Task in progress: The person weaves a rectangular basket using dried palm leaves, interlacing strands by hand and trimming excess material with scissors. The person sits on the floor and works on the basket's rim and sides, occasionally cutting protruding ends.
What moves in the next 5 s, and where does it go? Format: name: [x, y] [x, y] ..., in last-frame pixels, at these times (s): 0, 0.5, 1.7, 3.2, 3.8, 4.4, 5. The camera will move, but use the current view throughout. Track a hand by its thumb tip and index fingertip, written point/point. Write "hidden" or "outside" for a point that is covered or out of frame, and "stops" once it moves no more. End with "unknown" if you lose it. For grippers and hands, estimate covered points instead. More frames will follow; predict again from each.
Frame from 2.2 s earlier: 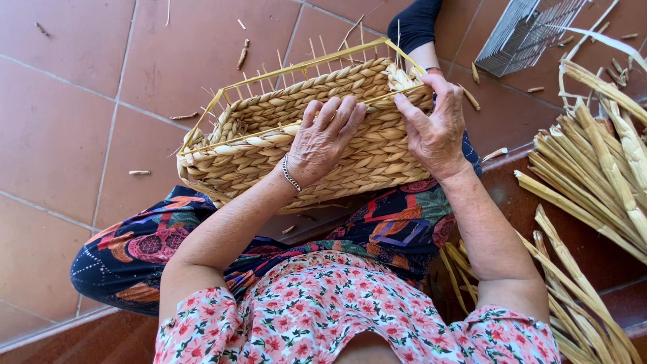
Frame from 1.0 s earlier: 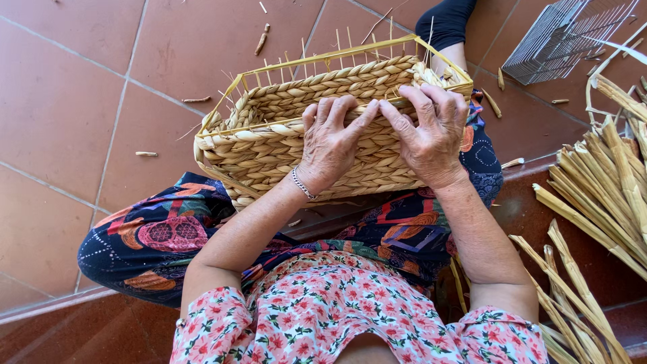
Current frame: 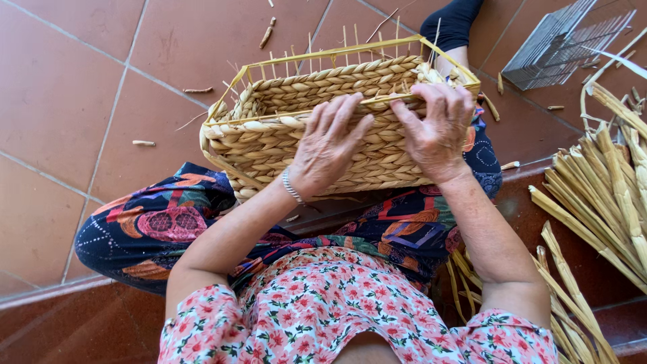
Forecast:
woven rectangular basket: [339, 126] [338, 119] [342, 118] [330, 106] [330, 100] [333, 107] [336, 112]
left hand: [345, 139]/[369, 109] [306, 120]/[320, 87] [286, 124]/[301, 98] [225, 114]/[205, 94] [247, 119]/[241, 102] [264, 143]/[251, 99] [265, 149]/[244, 108]
right hand: [407, 113]/[394, 99] [355, 121]/[341, 103] [336, 120]/[319, 105] [316, 117]/[307, 101] [307, 116]/[279, 100] [294, 113]/[273, 99] [296, 114]/[275, 97]

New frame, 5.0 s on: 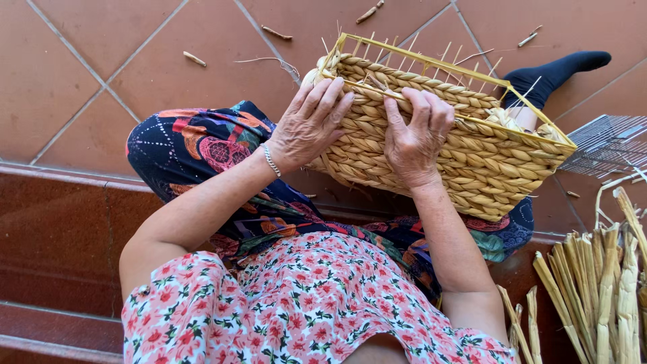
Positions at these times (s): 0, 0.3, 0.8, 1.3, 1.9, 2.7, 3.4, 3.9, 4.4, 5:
woven rectangular basket: [435, 133] [436, 131] [437, 132] [422, 127] [419, 122] [422, 118] [462, 96] [453, 143] [450, 142] [447, 139]
long dried leaf strand: [327, 164] [327, 164] [327, 164] [318, 127] [351, 119] [410, 140] [431, 128] [471, 191] [453, 253] [359, 210]
left hand: [342, 134]/[351, 91] [348, 123]/[355, 84] [337, 117]/[346, 86] [321, 61]/[328, 52] [343, 93]/[352, 72] [355, 78]/[351, 77] [359, 86]/[355, 93] [364, 173]/[361, 173] [360, 176]/[355, 176] [359, 181]/[363, 178]
right hand: [394, 117]/[388, 94] [393, 115]/[377, 92] [397, 114]/[382, 94] [355, 135]/[365, 134] [365, 137]/[369, 133] [435, 166]/[440, 163] [516, 151]/[504, 151] [612, 223]/[599, 212] [612, 248]/[605, 238] [378, 186]/[366, 168]

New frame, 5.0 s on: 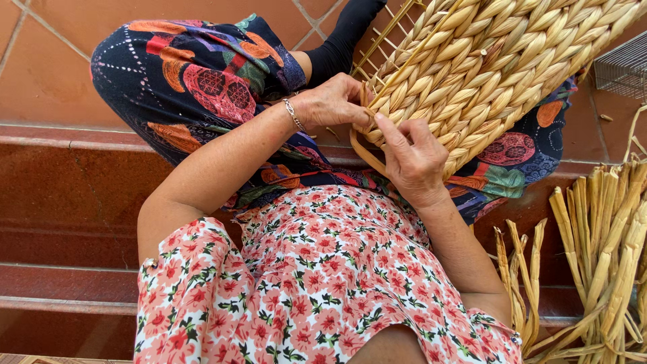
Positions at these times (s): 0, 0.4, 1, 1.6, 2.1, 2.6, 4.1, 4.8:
woven rectangular basket: [485, 66] [483, 63] [481, 66] [483, 57] [475, 52] [467, 53] [473, 55] [489, 50]
long dried leaf strand: [369, 157] [367, 158] [365, 160] [365, 154] [349, 86] [351, 60] [383, 29] [383, 23]
right hand: [393, 132]/[380, 113] [387, 134]/[371, 111] [384, 136]/[371, 121] [377, 126]/[378, 121] [387, 163]/[378, 121] [355, 159]/[366, 123] [368, 140]/[379, 109] [400, 145]/[420, 123]

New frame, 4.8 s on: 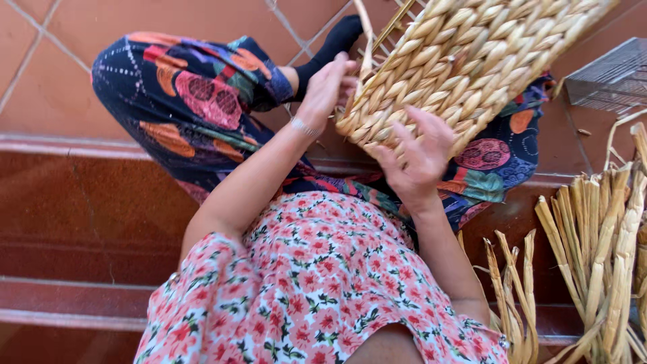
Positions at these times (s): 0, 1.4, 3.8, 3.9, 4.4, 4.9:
woven rectangular basket: [465, 61] outside outside outside outside [484, 45]
long dried leaf strand: [367, 35] hidden hidden hidden outside outside
black-handled scissors: hidden [481, 37] [549, 21] [509, 42] [433, 77] [433, 77]
left hand: [351, 45]/[366, 60] [362, 22]/[372, 27] unknown
right hand: [387, 147]/[404, 123] [465, 39]/[496, 20] [520, 15]/outside [499, 19]/[526, 9] [508, 27]/[497, 19] [585, 142]/[549, 106]

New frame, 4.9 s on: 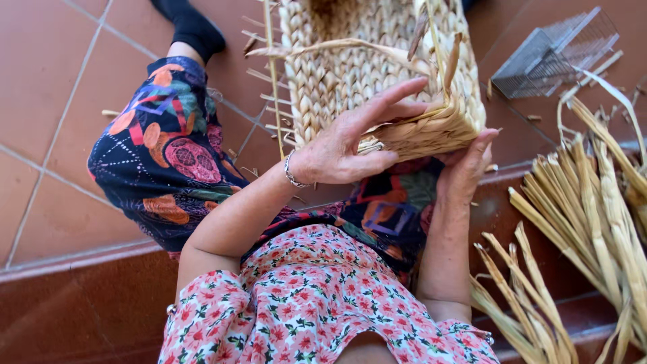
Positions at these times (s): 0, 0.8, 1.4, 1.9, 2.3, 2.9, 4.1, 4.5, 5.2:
woven rectangular basket: [374, 71] [370, 81] [317, 95] [331, 99] [328, 94] [326, 92] [316, 94] stops
long dried leaf strand: [339, 44] [345, 91] [206, 89] [210, 102] [218, 94] [236, 104] [239, 106] [244, 108] [251, 110]
black-handled scissors: [376, 105] [376, 105] [376, 105] [395, 96] [411, 89] [392, 210] [416, 207] [433, 205] [427, 201]
left hand: [383, 151]/[406, 90] [380, 94]/[397, 94] [251, 134]/[261, 126] [270, 160]/[274, 159] [278, 151]/[283, 152] [287, 143]/[293, 145] [309, 155]/[306, 157] [315, 157]/[313, 157] [316, 153]/[320, 153]
right hand: [501, 122]/[468, 101] [459, 141]/[460, 129] [403, 122]/[391, 128] [359, 87]/[371, 85] [394, 66]/[403, 62] [418, 213]/[365, 210] [399, 241]/[399, 189] [425, 227]/[420, 194] [409, 195]/[414, 204]

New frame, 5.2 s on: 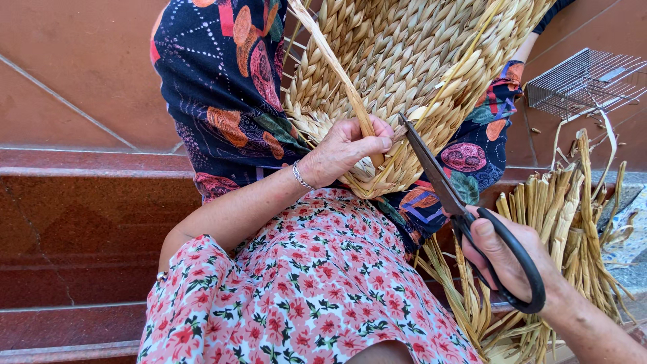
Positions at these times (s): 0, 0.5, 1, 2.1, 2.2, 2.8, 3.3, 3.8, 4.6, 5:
woven rectangular basket: [409, 81] [405, 90] [393, 105] [403, 132] [402, 131] [398, 102] [408, 81] [399, 59] [552, 0] outside
long dried leaf strand: [339, 73] [336, 77] [350, 100] stops
black-handled scissors: [460, 212] [447, 212] [451, 211] [402, 213] [402, 212] [477, 141] [505, 108] [499, 80] outside [559, 86]
left hand: [387, 143]/[388, 142] [381, 140]/[378, 143] [355, 134]/[360, 139] [365, 177]/[365, 171] [358, 168]/[359, 162] [366, 179]/[362, 154] [342, 167]/[348, 144] [313, 109]/[300, 101] outside [405, 48]/[408, 37]
right hand: [478, 223]/[457, 217] [466, 219]/[433, 209] [452, 249]/[454, 203] [401, 226]/[414, 196] [401, 226]/[416, 197] [457, 160]/[467, 140] [476, 130]/[489, 105] [475, 95]/[482, 71] [636, 111]/outside [516, 109]/[541, 75]

